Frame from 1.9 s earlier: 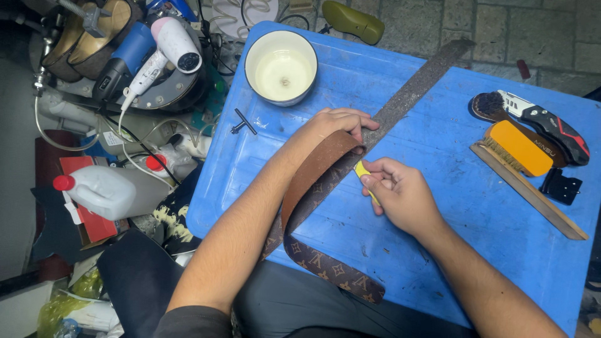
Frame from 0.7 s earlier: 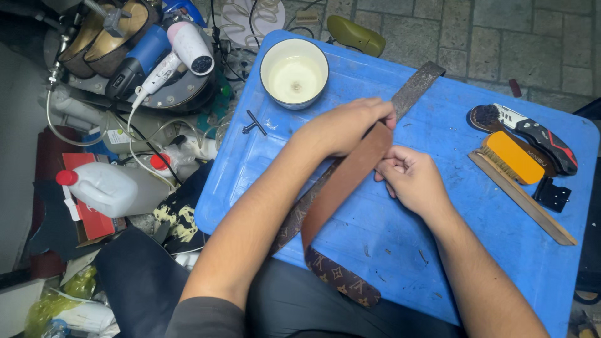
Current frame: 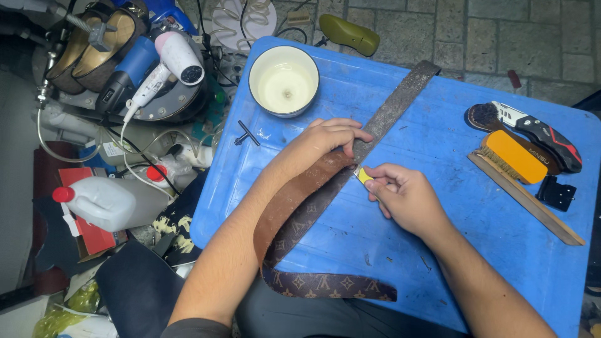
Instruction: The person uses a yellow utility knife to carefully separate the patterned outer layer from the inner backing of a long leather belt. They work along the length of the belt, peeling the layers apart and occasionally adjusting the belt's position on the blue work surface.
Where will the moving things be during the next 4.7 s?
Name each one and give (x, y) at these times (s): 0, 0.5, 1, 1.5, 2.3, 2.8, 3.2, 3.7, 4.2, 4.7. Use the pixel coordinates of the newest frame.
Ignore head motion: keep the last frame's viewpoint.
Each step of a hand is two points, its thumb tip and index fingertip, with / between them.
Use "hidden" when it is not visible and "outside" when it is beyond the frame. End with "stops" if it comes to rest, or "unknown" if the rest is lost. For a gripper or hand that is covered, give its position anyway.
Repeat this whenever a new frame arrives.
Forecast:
brown patterned leather belt: (344, 164) (346, 161) (345, 180) (338, 181) (329, 180) (338, 176) (329, 202) (366, 160) stops
yellow utility knife: (366, 179) (365, 178) (363, 179) (360, 180) (349, 196) (361, 182) (360, 180) (403, 143) (390, 159) (388, 172)
left hand: (346, 149)/(346, 155) (347, 166)/(354, 158) (337, 179)/(334, 165) (328, 181)/(329, 168) (328, 174)/(327, 169) (329, 179)/(340, 167) (321, 202)/(329, 188) (367, 151)/(370, 145) (362, 148)/(369, 143) (366, 145)/(366, 142)
right hand: (369, 185)/(363, 178) (366, 184)/(362, 175) (365, 184)/(362, 175) (362, 187)/(357, 180) (351, 203)/(346, 198) (364, 189)/(360, 183) (363, 186)/(360, 179) (402, 152)/(400, 142) (395, 164)/(391, 154) (390, 176)/(385, 169)

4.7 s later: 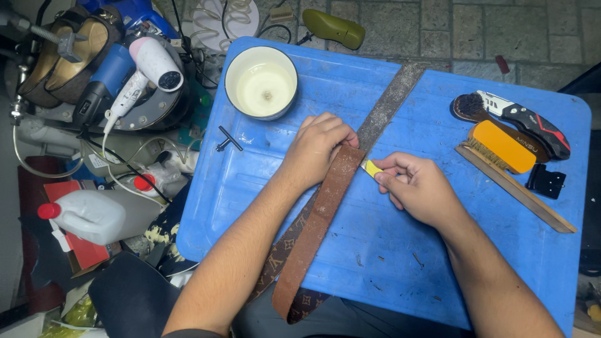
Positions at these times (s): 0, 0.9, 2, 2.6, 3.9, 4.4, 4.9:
brown patterned leather belt: (349, 158) (345, 152) (340, 153) (339, 151) (323, 183) (343, 190) (339, 166)
yellow utility knife: (375, 171) (359, 182) (371, 152) (368, 164) (362, 176) (369, 161) (364, 167)
left hand: (350, 146)/(350, 143) (350, 145)/(347, 140) (356, 153)/(344, 145) (354, 151)/(341, 144) (337, 192)/(341, 167) (338, 177)/(346, 170) (347, 160)/(345, 153)
right hand: (377, 175)/(372, 168) (357, 191)/(352, 185) (376, 161)/(371, 150) (371, 171)/(366, 162) (370, 183)/(363, 173) (374, 170)/(369, 158) (369, 174)/(365, 165)

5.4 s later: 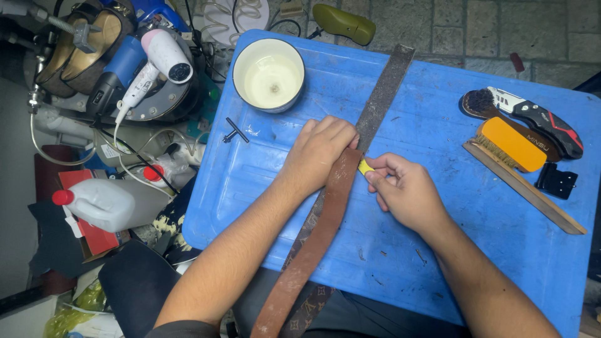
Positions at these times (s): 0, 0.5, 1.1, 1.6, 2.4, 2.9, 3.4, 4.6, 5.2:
brown patterned leather belt: (349, 161) (349, 156) (331, 172) (342, 182) (338, 184) (351, 177) (346, 186) (344, 191) (340, 188)
yellow utility knife: (366, 169) (364, 177) (370, 172) (367, 169) (362, 189) (373, 174) (362, 182) (359, 184) (375, 172)
left hand: (356, 152)/(350, 146) (354, 144)/(350, 135) (347, 184)/(351, 157) (338, 173)/(340, 168) (342, 172)/(338, 167) (343, 194)/(347, 169) (339, 180)/(341, 174) (337, 181)/(338, 176) (343, 190)/(346, 173)
right hand: (368, 179)/(364, 172) (367, 188)/(362, 183) (373, 178)/(370, 170) (371, 177)/(365, 166) (364, 195)/(359, 190) (375, 177)/(373, 168) (367, 191)/(360, 184) (363, 191)/(358, 183) (378, 176)/(376, 163)

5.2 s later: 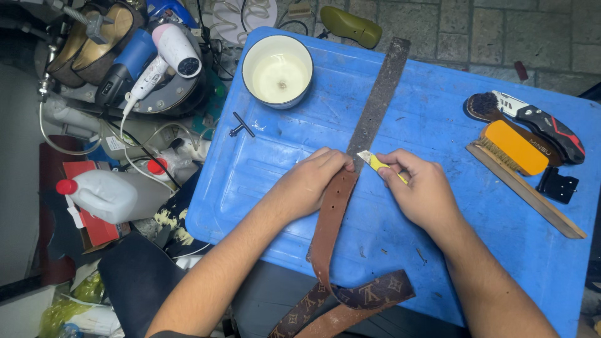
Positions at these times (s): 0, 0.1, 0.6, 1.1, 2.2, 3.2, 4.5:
brown patterned leather belt: (344, 180) (344, 177) (344, 190) (350, 181) (342, 183) (340, 203) (352, 183)
yellow utility knife: (379, 166) (376, 165) (366, 190) (376, 165) (369, 172) (376, 194) (378, 176)
left hand: (347, 182)/(351, 165) (344, 182)/(352, 168) (348, 181)/(343, 173) (343, 187)/(349, 168) (334, 190)/(344, 175) (336, 202)/(339, 193) (337, 187)/(344, 182)
right hand: (382, 170)/(380, 157) (379, 171)/(377, 158) (371, 197)/(367, 196) (378, 171)/(376, 159) (372, 178)/(367, 169) (380, 198)/(377, 194) (381, 181)/(379, 170)

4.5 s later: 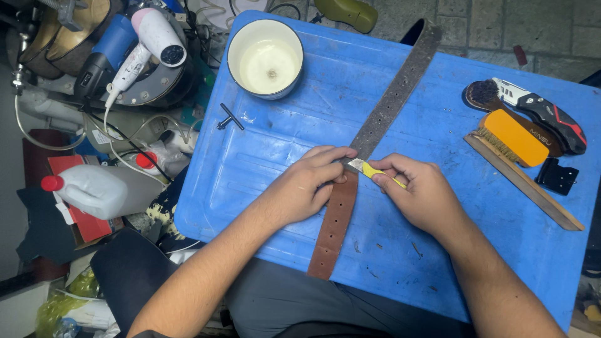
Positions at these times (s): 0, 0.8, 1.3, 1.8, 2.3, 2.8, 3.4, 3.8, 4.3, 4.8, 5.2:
brown patterned leather belt: (347, 180) (338, 175) (339, 171) (338, 168) (337, 167) (344, 184) (331, 192) (335, 191) (335, 193) (332, 197) (332, 198)
yellow utility knife: (373, 172) (367, 176) (368, 174) (366, 182) (361, 189) (365, 194) (371, 186) (354, 181) (354, 188) (350, 190) (347, 192)
left hand: (331, 185)/(338, 179) (343, 172)/(333, 173) (345, 167)/(336, 166) (346, 172)/(336, 162) (346, 176)/(336, 163) (330, 189)/(337, 173) (334, 195)/(331, 187) (323, 202)/(326, 193) (327, 207)/(326, 197) (320, 222)/(316, 216) (323, 217)/(319, 216)
right hand: (375, 177)/(373, 166) (370, 184)/(367, 176) (372, 181)/(369, 169) (371, 189)/(365, 182) (366, 197)/(359, 191) (366, 200)/(360, 193) (376, 194)/(368, 185) (356, 187)/(352, 172) (352, 192)/(351, 184) (350, 193)/(348, 184) (348, 197)/(345, 186)

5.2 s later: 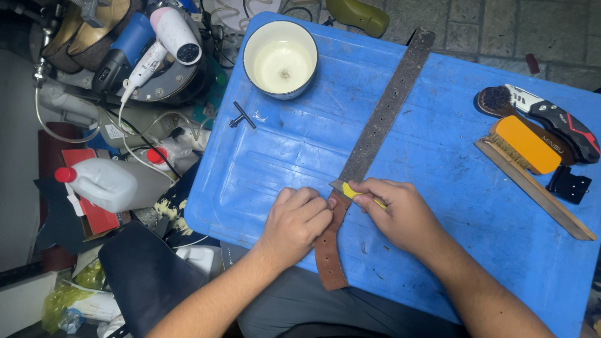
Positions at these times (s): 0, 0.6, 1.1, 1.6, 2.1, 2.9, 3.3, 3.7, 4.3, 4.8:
brown patterned leather belt: (340, 199) (341, 201) (340, 200) (339, 200) (357, 179) (365, 168) (366, 165) (366, 167) (409, 173) (412, 175)
yellow utility knife: (355, 193) (361, 198) (356, 196) (358, 200) (382, 180) (387, 190) (386, 190) (386, 197) (448, 190) (445, 200)
left hand: (331, 217)/(327, 216) (332, 217)/(327, 219) (333, 215)/(326, 221) (333, 218)/(329, 216) (359, 178)/(358, 169) (365, 163)/(363, 155) (363, 159)/(363, 154) (369, 166)/(371, 157) (407, 167)/(405, 162) (364, 174)/(409, 167)
right hand: (356, 199)/(353, 187) (359, 202)/(355, 192) (355, 201)/(351, 190) (360, 206)/(356, 197) (386, 187)/(382, 177) (393, 198)/(389, 197) (392, 202)/(385, 198) (395, 204)/(385, 195) (447, 197)/(447, 179) (441, 204)/(447, 194)

